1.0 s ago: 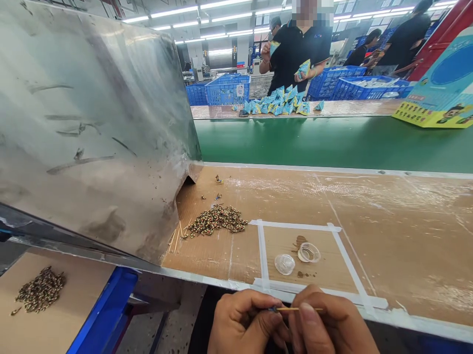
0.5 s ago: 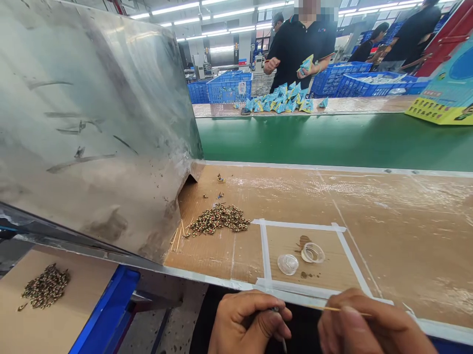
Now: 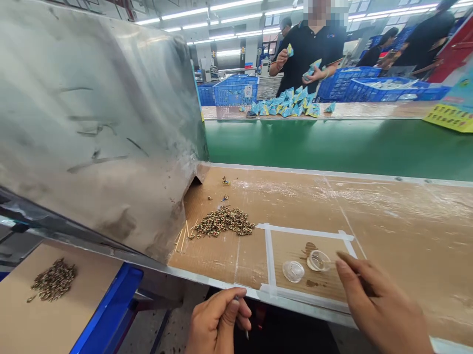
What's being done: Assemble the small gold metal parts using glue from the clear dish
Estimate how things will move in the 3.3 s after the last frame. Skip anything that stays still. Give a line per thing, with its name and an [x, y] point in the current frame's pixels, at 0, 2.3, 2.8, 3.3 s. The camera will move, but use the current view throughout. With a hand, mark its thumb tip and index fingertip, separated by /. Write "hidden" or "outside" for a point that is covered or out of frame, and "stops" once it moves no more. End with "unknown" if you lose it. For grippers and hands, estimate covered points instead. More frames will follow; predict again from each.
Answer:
thin gray rod with a blue tip: [243, 320] [252, 312] [257, 319] [258, 324]
left hand: [234, 299]/[244, 293] [245, 312]/[249, 332] [242, 317]/[251, 346] [241, 320]/[253, 349]
right hand: [342, 264]/[338, 258] [259, 311]/[256, 320] unknown

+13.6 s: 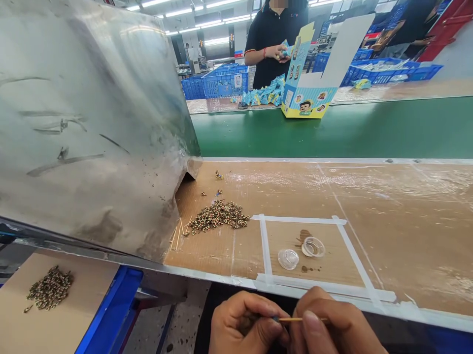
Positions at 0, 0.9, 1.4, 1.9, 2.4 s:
wooden toothpick: hidden [318, 246] [313, 254] stops
thin gray rod with a blue tip: hidden hidden [213, 300] [200, 306] [205, 308]

